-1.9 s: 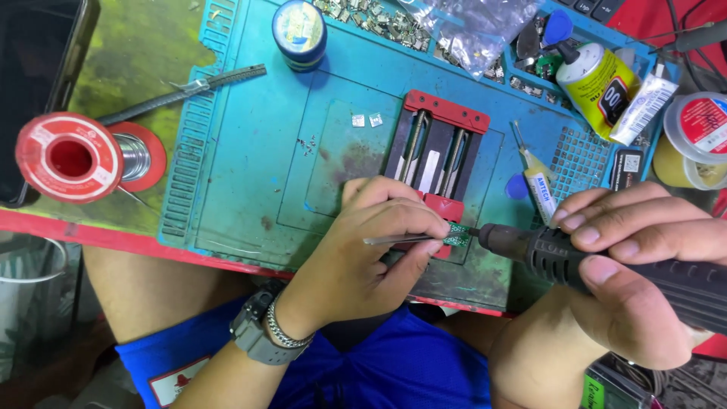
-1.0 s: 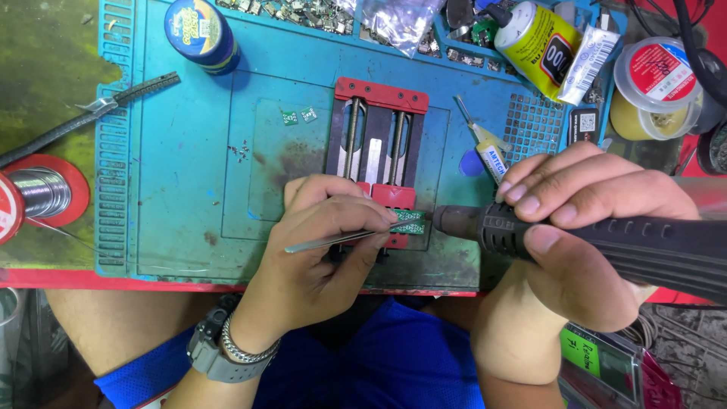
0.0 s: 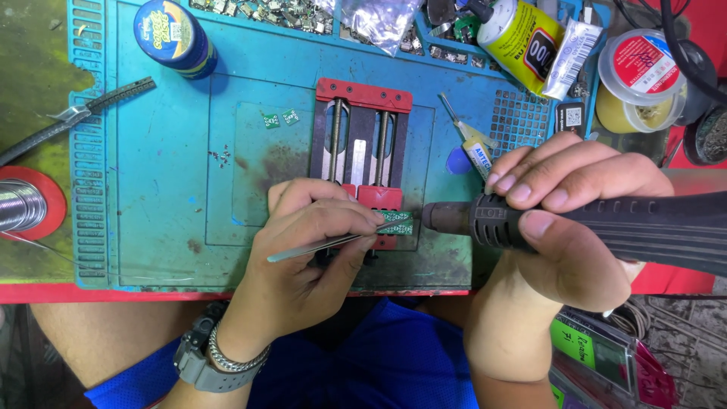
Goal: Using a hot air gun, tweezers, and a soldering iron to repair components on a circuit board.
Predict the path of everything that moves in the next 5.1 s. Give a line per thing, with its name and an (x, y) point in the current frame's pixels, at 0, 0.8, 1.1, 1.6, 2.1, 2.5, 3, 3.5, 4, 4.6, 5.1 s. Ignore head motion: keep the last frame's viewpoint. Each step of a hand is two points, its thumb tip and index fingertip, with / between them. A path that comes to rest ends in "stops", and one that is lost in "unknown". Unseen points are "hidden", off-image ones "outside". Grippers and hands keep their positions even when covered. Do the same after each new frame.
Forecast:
black hot air gun: (591, 225) (587, 226) (586, 226) (585, 227) (585, 227) (586, 227) (585, 227) (586, 225) (587, 226) (583, 228) (575, 227)

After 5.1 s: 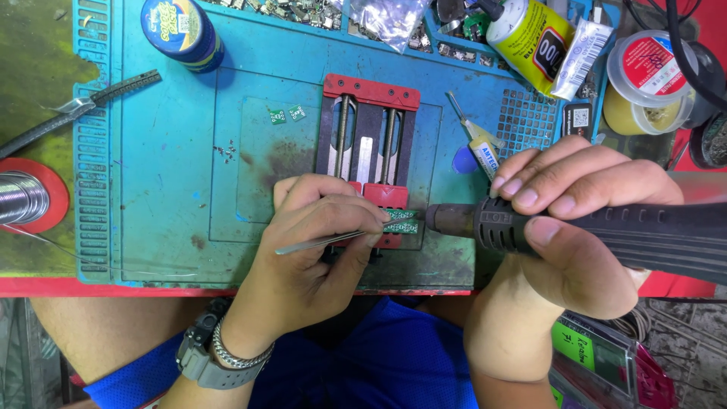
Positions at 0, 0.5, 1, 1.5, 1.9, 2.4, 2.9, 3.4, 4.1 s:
black hot air gun: (593, 229) (592, 240) (593, 242) (595, 242) (595, 241) (597, 242) (605, 237) (600, 238) outside
right hand: (538, 219)/(566, 214) (538, 227)/(569, 221) (538, 230)/(569, 222) (542, 231)/(570, 224) (538, 230)/(567, 224) (546, 229)/(573, 222) (555, 226)/(579, 219) (540, 224)/(570, 221) outside

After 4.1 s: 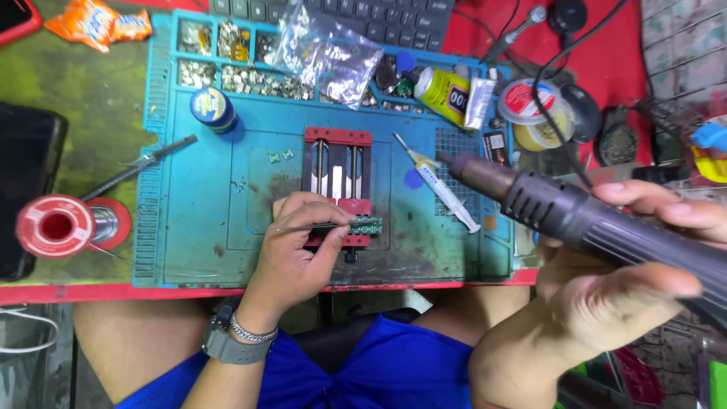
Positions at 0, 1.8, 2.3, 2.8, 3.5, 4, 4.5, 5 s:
metal tweezers: (312, 227) hidden hidden (293, 224) (297, 230) (294, 228) (290, 223) (288, 224)
flux syringe: (443, 193) (443, 193) (443, 193) (443, 193) (443, 193) (455, 221) (450, 264) (453, 264)

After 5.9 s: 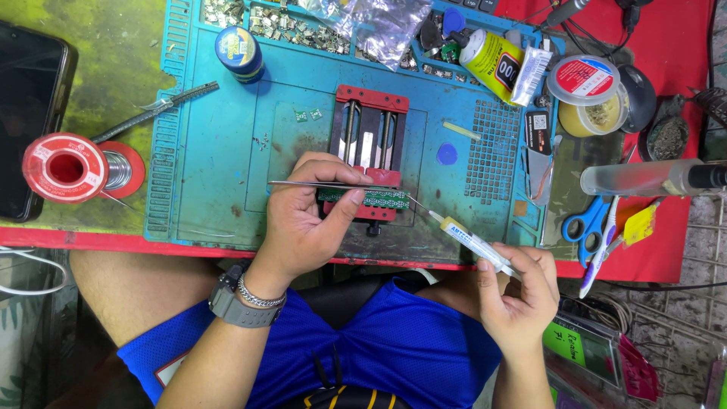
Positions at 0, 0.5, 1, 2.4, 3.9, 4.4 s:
flux syringe: (474, 243) (477, 252) (473, 254) (473, 252) (471, 253) (507, 224)
right hand: (485, 259)/(497, 247) (493, 265)/(492, 260) (488, 262)/(486, 262) (490, 261)/(487, 261) (487, 262)/(485, 260) (518, 241)/(526, 228)

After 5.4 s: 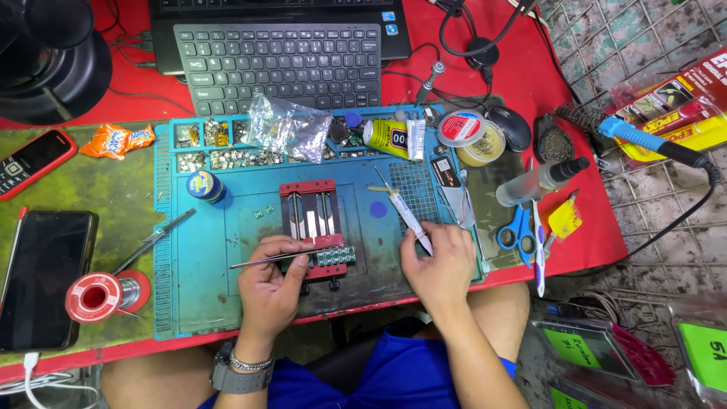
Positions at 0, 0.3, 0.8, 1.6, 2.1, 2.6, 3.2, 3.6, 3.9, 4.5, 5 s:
metal tweezers: (273, 258) (274, 258) (273, 261) (272, 259) (274, 261) (269, 261) (274, 258) (281, 260) (285, 261) stops
blue soldering iron: (625, 132) (625, 132) (625, 132) (710, 132) (634, 159) (672, 255) (461, 249) (453, 247) stops
right hand: (413, 232)/(423, 226) (407, 234)/(426, 221) (407, 239)/(429, 223) (718, 130)/(713, 134) (640, 156)/(636, 191) (609, 287)/(616, 276) (472, 252)/(468, 239) (461, 250)/(461, 239) stops

